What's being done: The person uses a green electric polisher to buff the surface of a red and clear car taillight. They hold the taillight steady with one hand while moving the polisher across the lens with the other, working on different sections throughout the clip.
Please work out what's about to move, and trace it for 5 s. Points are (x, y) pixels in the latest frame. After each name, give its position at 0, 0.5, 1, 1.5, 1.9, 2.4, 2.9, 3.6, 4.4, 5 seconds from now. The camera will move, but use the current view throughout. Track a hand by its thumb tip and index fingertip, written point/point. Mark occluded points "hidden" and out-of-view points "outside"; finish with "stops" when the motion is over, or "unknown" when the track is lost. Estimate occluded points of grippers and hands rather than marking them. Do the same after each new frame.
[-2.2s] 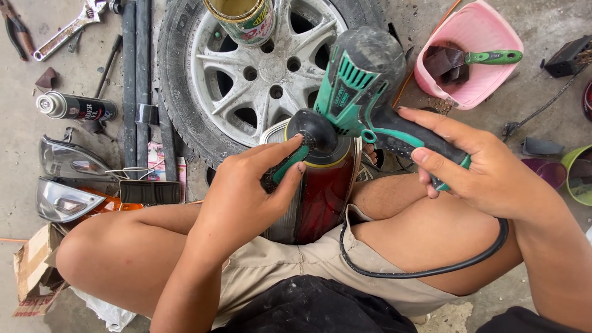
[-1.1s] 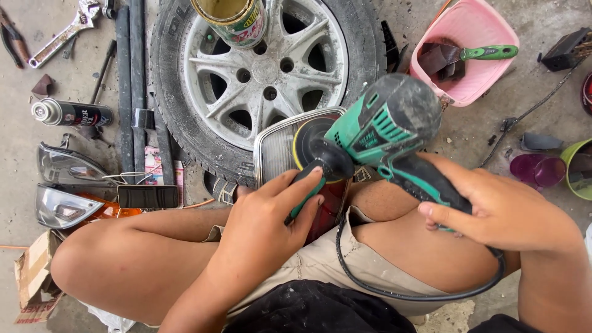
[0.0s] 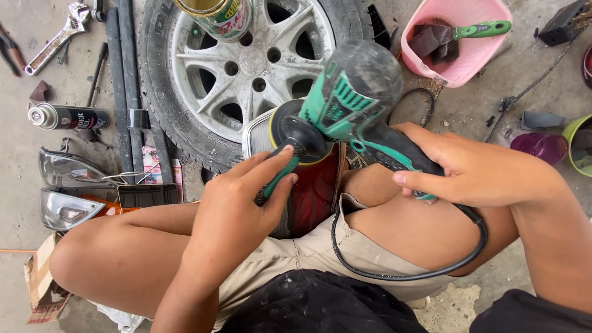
green electric polisher: (344, 113) (329, 118) (361, 119) (365, 125) (369, 123) (336, 118) (325, 126) (309, 150) (303, 95) (340, 75)
left hand: (287, 179)/(290, 149) (277, 184)/(281, 156) (305, 185)/(306, 158) (311, 190)/(311, 162) (313, 187)/(314, 162) (288, 187)/(289, 160) (279, 195)/(277, 167) (263, 212)/(259, 186) (255, 169)/(257, 141) (287, 146)/(289, 117)
right hand: (395, 174)/(378, 148) (387, 181)/(376, 163) (411, 175)/(416, 179) (413, 176)/(426, 196) (416, 177)/(430, 198) (386, 169)/(407, 185) (378, 160)/(401, 190) (367, 200)/(400, 196) (372, 153)/(378, 151) (400, 136)/(411, 144)

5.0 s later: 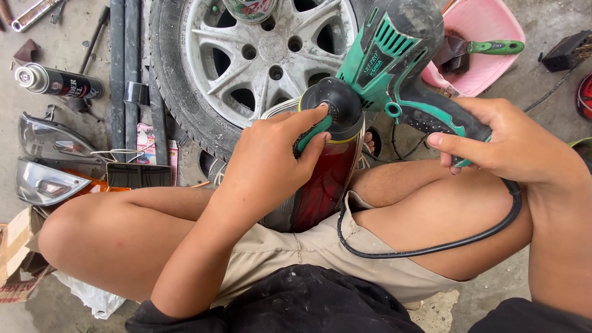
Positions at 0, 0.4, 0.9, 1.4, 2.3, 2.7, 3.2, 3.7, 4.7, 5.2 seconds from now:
green electric polisher: (381, 72) (317, 106) (298, 189) (295, 219) (306, 169) (293, 128) (295, 93) (309, 68) (292, 197) (290, 226)
left hand: (321, 138)/(324, 109) (268, 183)/(270, 153) (262, 244)/(244, 209) (273, 261)/(254, 231) (273, 228)/(281, 200) (262, 192)/(272, 189) (265, 164)/(275, 165) (272, 135)/(282, 141) (289, 244)/(280, 222) (292, 264)/(284, 236)
right hand: (429, 140)/(438, 149) (384, 170)/(378, 154) (364, 232)/(352, 191) (368, 258)/(348, 215) (373, 212)/(356, 165) (378, 144)/(360, 136) (374, 103)/(358, 114) (384, 80)/(384, 104) (354, 236)/(345, 203) (350, 260)/(357, 226)

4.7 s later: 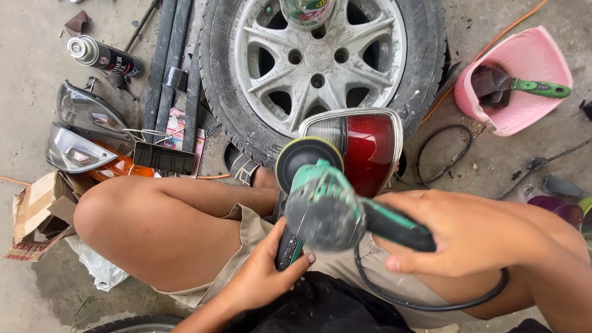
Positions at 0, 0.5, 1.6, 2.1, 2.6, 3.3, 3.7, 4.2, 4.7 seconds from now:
green electric polisher: (324, 208) (313, 235) (307, 253) (306, 253) (322, 209) (336, 121) (343, 93) (363, 75) (356, 77)
left hand: (314, 254)/(307, 230) (309, 273)/(304, 243) (303, 308)/(294, 301) (307, 304)/(305, 285) (302, 258)/(307, 240) (306, 184)/(305, 189) (304, 153)/(301, 166) (312, 123)/(316, 132) (309, 127)/(309, 138)
right hand: (385, 259)/(376, 223) (371, 280)/(383, 248) (366, 301)/(368, 261) (370, 300)/(366, 257) (387, 259)/(370, 214) (413, 168)/(400, 136) (423, 134)/(416, 94) (433, 108)/(428, 70) (428, 108)/(424, 72)

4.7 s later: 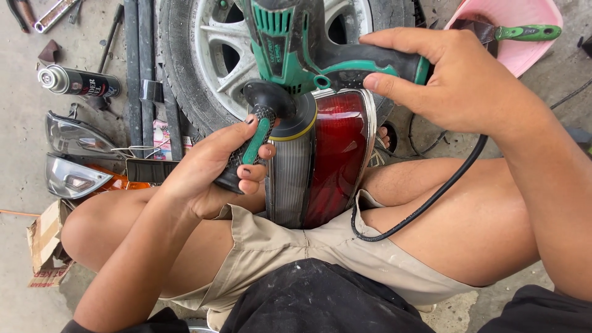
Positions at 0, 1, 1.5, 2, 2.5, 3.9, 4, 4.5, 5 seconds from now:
green electric polisher: (290, 60) (279, 179) (279, 231) (295, 243) (297, 244) (295, 143) (289, 126) (296, 65) (293, 59)
left hand: (255, 121)/(260, 132) (272, 229)/(275, 230) (290, 312)/(286, 331) (299, 294)/(294, 302) (301, 260)/(295, 261) (283, 212)/(291, 205) (279, 199)/(289, 195) (274, 141)/(274, 149) (268, 127)/(270, 135)
right hand: (370, 81)/(362, 41) (355, 204)/(336, 168) (340, 266)/(344, 221) (354, 282)/(357, 239) (359, 283)/(359, 240) (380, 176)/(375, 150) (377, 154)/(372, 124) (371, 87)/(376, 76) (361, 74)/(368, 64)

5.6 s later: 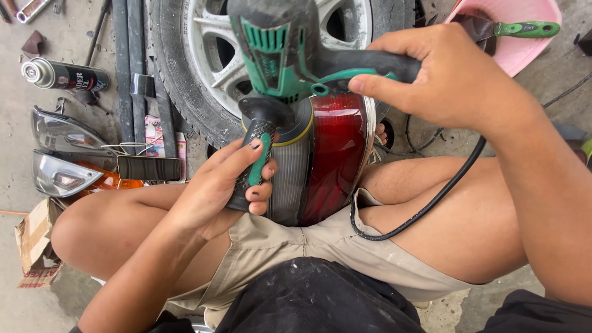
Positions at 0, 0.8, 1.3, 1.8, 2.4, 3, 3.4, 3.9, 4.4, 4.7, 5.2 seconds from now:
green electric polisher: (285, 67) (276, 83) (290, 62) (261, 93) (280, 173) (283, 235) (289, 240) (299, 217) (283, 111) (275, 73) (286, 53)
left hand: (262, 143)/(260, 152) (254, 157)/(256, 167) (262, 134)/(262, 144) (249, 171)/(250, 178) (280, 225)/(281, 212) (294, 262)/(287, 238) (292, 261)/(283, 262) (297, 258)/(292, 242) (263, 192)/(272, 190) (254, 154)/(256, 167) (256, 126)/(256, 140)
right hand: (357, 82)/(364, 75) (345, 101)/(363, 102) (355, 79)/(363, 78) (336, 110)/(341, 83) (345, 216)/(343, 186) (346, 273)/(345, 233) (350, 284)/(343, 236) (371, 254)/(369, 220) (363, 148)/(356, 105) (357, 101)/(360, 53) (357, 71)/(365, 39)

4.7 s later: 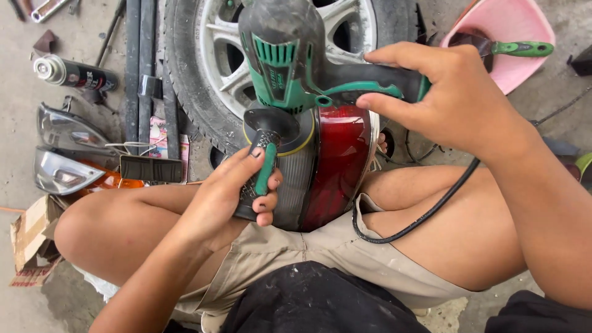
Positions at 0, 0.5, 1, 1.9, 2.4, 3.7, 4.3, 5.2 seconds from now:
green electric polisher: (290, 79) (301, 60) (297, 52) (265, 106) (265, 171) (302, 248) (314, 212) (301, 98)
left hand: (266, 154)/(267, 166) (269, 128)/(268, 141) (268, 116)/(269, 128) (263, 178)/(262, 182) (279, 230)/(272, 213) (292, 268)/(287, 239) (286, 246)/(277, 247) (265, 161)/(277, 169)
right hand: (366, 107)/(370, 63) (366, 80)/(374, 51) (363, 65)/(370, 44) (341, 120)/(344, 87) (336, 200)/(342, 160) (367, 298)/(370, 265) (363, 259)/(387, 223) (371, 132)/(377, 102)

